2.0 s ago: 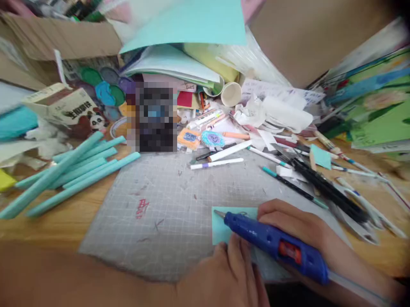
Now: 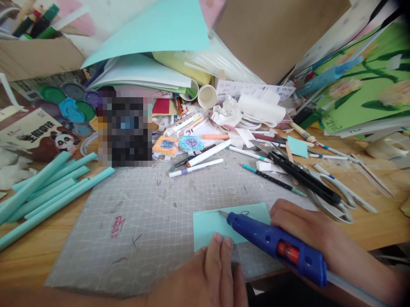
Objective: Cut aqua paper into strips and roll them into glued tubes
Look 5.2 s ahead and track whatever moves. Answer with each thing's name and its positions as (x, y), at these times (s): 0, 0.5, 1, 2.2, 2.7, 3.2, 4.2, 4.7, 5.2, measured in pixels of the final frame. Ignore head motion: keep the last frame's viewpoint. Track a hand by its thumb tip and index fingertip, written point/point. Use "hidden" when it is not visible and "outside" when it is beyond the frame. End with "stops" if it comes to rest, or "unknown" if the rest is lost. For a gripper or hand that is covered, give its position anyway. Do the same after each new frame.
blue hot glue gun: (277, 244) (286, 245) (289, 247) (307, 241) (320, 239) (327, 233) (320, 201) (379, 177) (389, 183)
right hand: (271, 236)/(281, 246) (281, 236)/(291, 246) (285, 241)/(275, 237) (306, 236)/(313, 245) (315, 241)/(330, 246) (324, 232)/(336, 243) (331, 214)/(340, 214) (366, 176)/(369, 172) (406, 198)/(406, 193)

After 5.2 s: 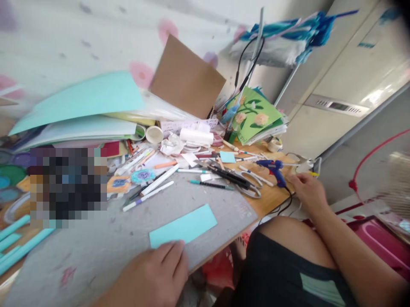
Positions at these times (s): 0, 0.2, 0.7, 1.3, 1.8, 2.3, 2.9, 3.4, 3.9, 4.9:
aqua paper strip: (183, 228) (183, 228) (182, 232) (180, 225) (179, 224) (181, 227) (183, 235) (189, 246) (190, 240) (189, 243)
right hand: (279, 176)/(280, 173) (246, 214)/(245, 212) (206, 240)/(201, 236) (201, 236)/(199, 234) (201, 228)/(195, 234) (196, 239)/(194, 234) (201, 250)/(198, 248) (213, 249)/(206, 254) (211, 241)/(205, 244) (211, 236)/(207, 247)

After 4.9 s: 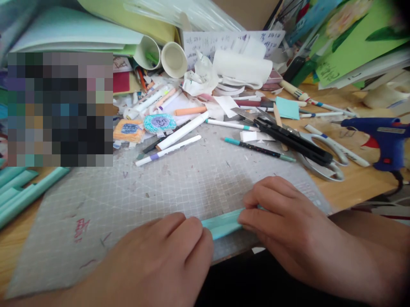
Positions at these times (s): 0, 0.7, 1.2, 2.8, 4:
aqua paper strip: (222, 225) (221, 223) (225, 221) (219, 223) (227, 215)
left hand: (193, 245)/(211, 243) (203, 243)/(216, 237) (205, 241)/(208, 247) (212, 270)/(224, 256) (196, 225)/(204, 233)
right hand: (254, 219)/(246, 231) (250, 218)/(246, 229) (250, 219)/(243, 223) unknown

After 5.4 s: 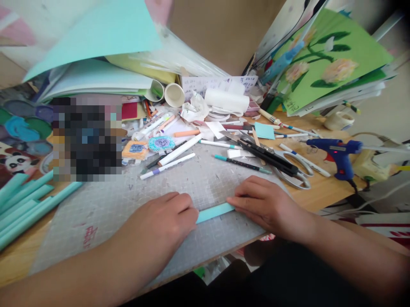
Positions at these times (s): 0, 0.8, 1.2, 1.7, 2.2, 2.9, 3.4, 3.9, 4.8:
aqua paper strip: (210, 213) (213, 212) (212, 210) (209, 208) (211, 207) (206, 208) (206, 208) (198, 211) (214, 204)
left hand: (194, 220)/(193, 225) (193, 221)/(205, 219) (197, 218)/(204, 213) (197, 211)/(193, 221) (196, 211)/(208, 211) (194, 212)/(194, 214) (189, 219)/(196, 207) (171, 228)/(182, 213) (200, 211)/(206, 209)
right hand: (238, 207)/(228, 204) (238, 211)/(222, 206) (236, 209)/(220, 204) (231, 203)/(221, 204) (227, 205)/(212, 204) (224, 203)/(213, 200) (224, 205)/(212, 200) (225, 204)/(213, 200) (230, 201)/(224, 199)

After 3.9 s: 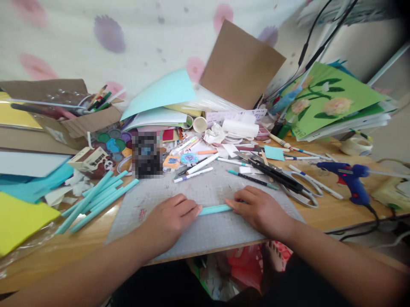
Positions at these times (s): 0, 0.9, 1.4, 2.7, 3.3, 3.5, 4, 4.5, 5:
aqua paper strip: (213, 209) (226, 207) (231, 216) (220, 260) (198, 257) (197, 257) (208, 256) (212, 261) (218, 250)
black pen with teal cap: (252, 179) (252, 179) (252, 179) (252, 179) (248, 177) (260, 175) (282, 205) (261, 220) (252, 230)
left hand: (194, 216)/(202, 209) (215, 211)/(220, 211) (220, 224)/(223, 220) (222, 257)/(224, 280) (203, 238)/(220, 247) (197, 242)/(218, 250) (208, 247)/(229, 263) (226, 266)/(233, 269) (235, 252)/(233, 260)
right hand: (235, 207)/(225, 203) (239, 205)/(235, 204) (254, 210)/(242, 206) (221, 267)/(220, 259) (249, 180)/(249, 175) (253, 186)/(253, 184) (251, 230)/(250, 226) (238, 249)/(238, 247) (248, 237)/(238, 217)

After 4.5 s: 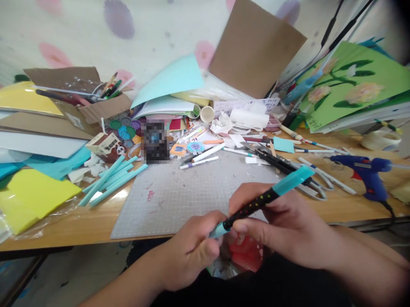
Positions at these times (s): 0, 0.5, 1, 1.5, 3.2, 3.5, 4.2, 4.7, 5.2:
aqua paper strip: (213, 235) (219, 229) (219, 229) (219, 231) (216, 241) (228, 238) (203, 256) (224, 265) (234, 227)
black pen with teal cap: (263, 200) (254, 208) (240, 215) (238, 214) (330, 229) (259, 239) (243, 182) (243, 176) (243, 176)
left hand: (226, 239)/(232, 245) (235, 230)/(233, 239) (246, 230)/(240, 236) (243, 227)/(242, 240) (253, 259)/(223, 251) (260, 244)/(249, 248) (222, 224)/(231, 202) (251, 232)/(244, 238) (263, 198)/(253, 211)
right hand: (237, 224)/(238, 222) (248, 214)/(240, 195) (224, 217)/(230, 220) (216, 219)/(227, 220) (352, 220)/(333, 210) (247, 243)/(247, 246) (252, 198)/(241, 193) (241, 215)/(234, 210) (264, 198)/(259, 186)

